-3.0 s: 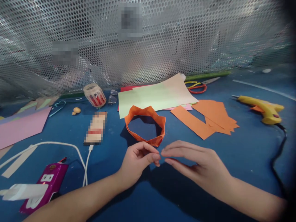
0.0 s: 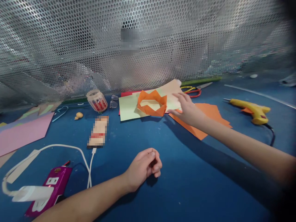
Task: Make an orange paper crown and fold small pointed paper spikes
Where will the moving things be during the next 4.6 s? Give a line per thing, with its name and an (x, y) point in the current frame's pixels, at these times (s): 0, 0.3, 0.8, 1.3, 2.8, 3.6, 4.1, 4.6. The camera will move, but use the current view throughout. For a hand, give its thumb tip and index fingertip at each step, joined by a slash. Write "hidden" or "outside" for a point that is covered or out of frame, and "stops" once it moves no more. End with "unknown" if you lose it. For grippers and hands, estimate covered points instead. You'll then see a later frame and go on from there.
stack of orange paper strips: (205, 120) (199, 122) (188, 162) (186, 164) (180, 155) (181, 159) (179, 161) (178, 161)
yellow hot glue gun: (252, 109) (252, 109) (252, 109) (252, 109) hidden (249, 97) (240, 100) (240, 100)
right hand: (167, 108)/(169, 98) (191, 118)/(194, 112) (178, 157)/(168, 137) (177, 122)/(177, 117) unknown

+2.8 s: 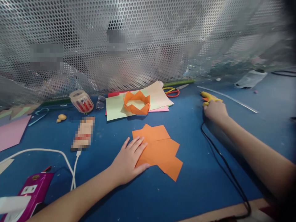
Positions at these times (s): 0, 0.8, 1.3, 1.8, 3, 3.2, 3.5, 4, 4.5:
stack of orange paper strips: (158, 149) (159, 152) (158, 154) (158, 154) (152, 167) (153, 166) (152, 166) (150, 167) (152, 175)
yellow hot glue gun: hidden (208, 97) (200, 100) stops
scissors with red and yellow handles: (174, 91) (174, 91) (170, 91) hidden (187, 118) stops
left hand: (148, 164)/(148, 148) (149, 164)/(150, 151) (152, 170)/(151, 147) (147, 164)/(151, 154) (159, 189)/(153, 150) (155, 177)/(149, 149) (152, 185)/(144, 152) (147, 172)/(145, 156) (143, 173)/(143, 169)

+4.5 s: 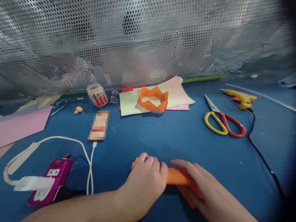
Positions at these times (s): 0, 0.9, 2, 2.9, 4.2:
stack of orange paper strips: (170, 176) (165, 143) (150, 140) (153, 142) (157, 141)
left hand: (159, 172)/(159, 169) (171, 155)/(168, 125) (163, 144)/(161, 138) (165, 146)/(164, 140) (168, 154)/(168, 151)
right hand: (181, 179)/(167, 167) (145, 149)/(141, 139) (163, 137)/(149, 124) (171, 130)/(150, 126) (175, 129)/(154, 127)

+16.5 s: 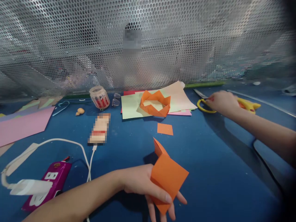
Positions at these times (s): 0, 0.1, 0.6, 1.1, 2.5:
stack of orange paper strips: (168, 178) (168, 179) (169, 181) (169, 180) (174, 193)
small orange paper offcut: (165, 129) (165, 129) (164, 128) (167, 141) (165, 147)
left hand: (172, 211)/(185, 207) (167, 216)/(184, 209) (161, 219)/(184, 210) (164, 217)/(184, 209) (169, 184)/(176, 209)
right hand: (198, 95)/(201, 91) (191, 99)/(194, 93) (163, 135)/(161, 127) (171, 144)/(168, 147) (171, 162)/(156, 150)

